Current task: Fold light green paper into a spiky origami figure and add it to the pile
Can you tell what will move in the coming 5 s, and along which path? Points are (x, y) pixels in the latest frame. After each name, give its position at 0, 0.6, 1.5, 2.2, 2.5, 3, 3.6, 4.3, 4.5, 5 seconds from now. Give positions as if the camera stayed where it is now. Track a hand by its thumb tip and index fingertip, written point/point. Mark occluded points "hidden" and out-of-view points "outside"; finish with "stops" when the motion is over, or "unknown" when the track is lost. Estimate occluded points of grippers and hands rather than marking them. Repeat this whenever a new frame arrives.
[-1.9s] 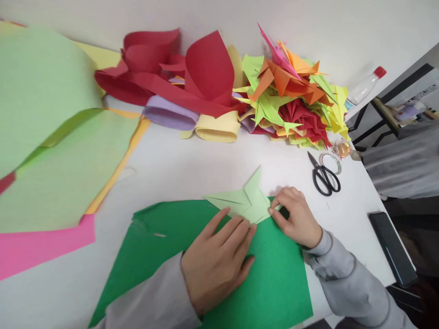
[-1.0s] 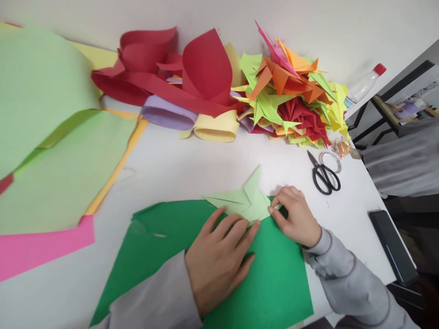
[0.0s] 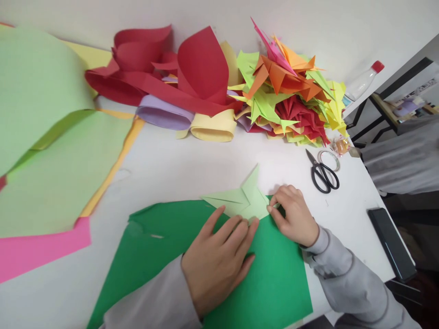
left hand: (256, 250)/(260, 225) (250, 248)/(254, 232) (251, 245)/(258, 229) (253, 247)/(255, 232) (252, 251)/(252, 237) (248, 249)/(251, 239) (241, 245)/(257, 232) (245, 243)/(257, 229) (248, 242)/(258, 230) (247, 242)/(254, 232)

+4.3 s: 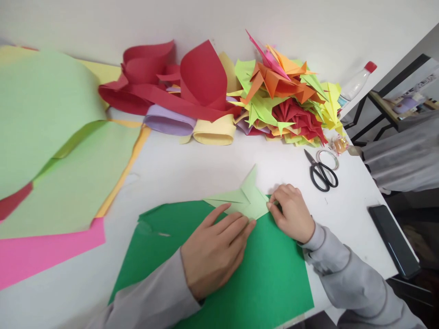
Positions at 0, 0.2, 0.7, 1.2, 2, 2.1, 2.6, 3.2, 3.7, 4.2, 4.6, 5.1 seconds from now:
left hand: (246, 240)/(258, 227) (249, 239)/(258, 228) (247, 239)/(255, 230) (239, 244)/(253, 234) (260, 242)/(261, 221) (262, 243)/(259, 227) (264, 239)/(262, 225) (259, 236)/(262, 228) (259, 236)/(262, 228) (258, 236)/(260, 230) (261, 235)/(264, 229) (264, 236)/(264, 230)
right hand: (270, 204)/(271, 208) (270, 204)/(270, 207) (270, 204)/(271, 207) (270, 204)/(270, 207) (269, 204)/(270, 207) (269, 204)/(269, 206) (269, 213)/(267, 194) (281, 209)/(271, 189) (274, 206)/(268, 187) (274, 202)/(271, 185) (270, 208)/(267, 188) (270, 208)/(266, 189)

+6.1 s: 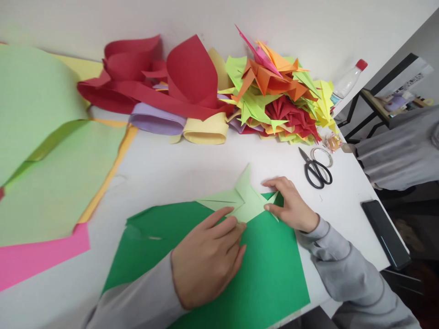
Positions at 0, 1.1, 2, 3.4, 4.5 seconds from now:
left hand: (248, 244)/(246, 245) (239, 236)/(251, 227) (237, 235)/(251, 226) (244, 236)/(252, 228) (250, 240)/(253, 226)
right hand: (266, 207)/(262, 187) (253, 217)/(254, 215) (250, 215)/(254, 212) (250, 218)/(252, 212) (257, 217)/(254, 212)

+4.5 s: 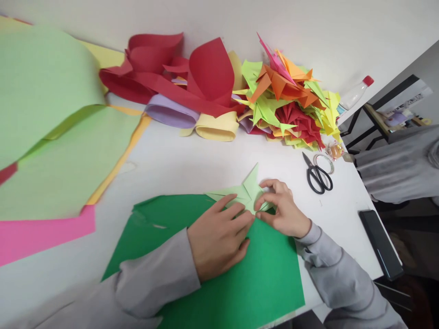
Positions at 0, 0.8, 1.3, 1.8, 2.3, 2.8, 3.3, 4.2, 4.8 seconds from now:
left hand: (251, 238)/(254, 224) (254, 240)/(255, 224) (251, 235)/(257, 229) (256, 234)/(254, 232) (254, 234)/(253, 235) (254, 234)/(261, 224) (253, 242)/(259, 230) (244, 240)/(245, 247) (241, 235)/(252, 228)
right hand: (258, 216)/(256, 211) (260, 212)/(259, 203) (264, 207)/(262, 204) (262, 212)/(256, 202) (270, 201)/(262, 198) (262, 209)/(259, 197) (273, 201)/(262, 196) (274, 202)/(262, 200) (273, 202)/(263, 200)

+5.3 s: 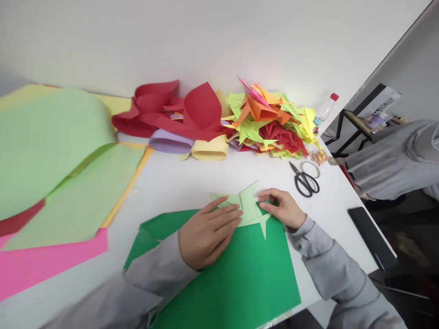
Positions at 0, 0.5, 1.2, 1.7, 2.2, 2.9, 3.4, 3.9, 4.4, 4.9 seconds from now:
light green origami figure: (244, 208) (238, 210) (236, 194) (243, 209) (242, 212) (243, 216) (245, 219) (248, 225) (242, 227) (247, 228)
left hand: (228, 230)/(245, 224) (200, 190)/(205, 181) (238, 199)/(238, 193) (245, 216)/(240, 216) (244, 216)/(241, 211) (250, 231)/(247, 215) (250, 239)/(252, 216) (256, 236)/(251, 228) (252, 225)/(239, 234) (245, 219)/(243, 223)
right hand: (258, 205)/(257, 198) (249, 212)/(259, 214) (249, 199)/(259, 201) (248, 209)/(267, 212) (248, 212)/(264, 217) (240, 227)/(254, 223) (243, 228)/(257, 221) unknown

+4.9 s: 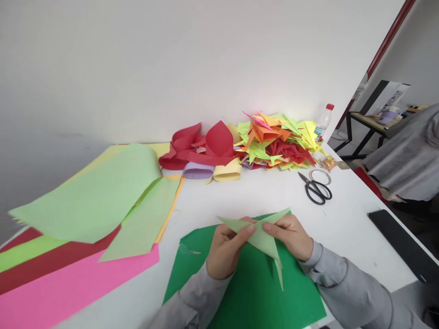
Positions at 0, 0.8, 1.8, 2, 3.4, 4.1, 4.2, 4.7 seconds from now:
left hand: (258, 226)/(258, 231) (231, 206)/(228, 217) (228, 206)/(231, 208) (221, 202)/(230, 207) (261, 227)/(258, 235) (262, 227)/(257, 241) (262, 227)/(256, 240) (255, 220)/(256, 233)

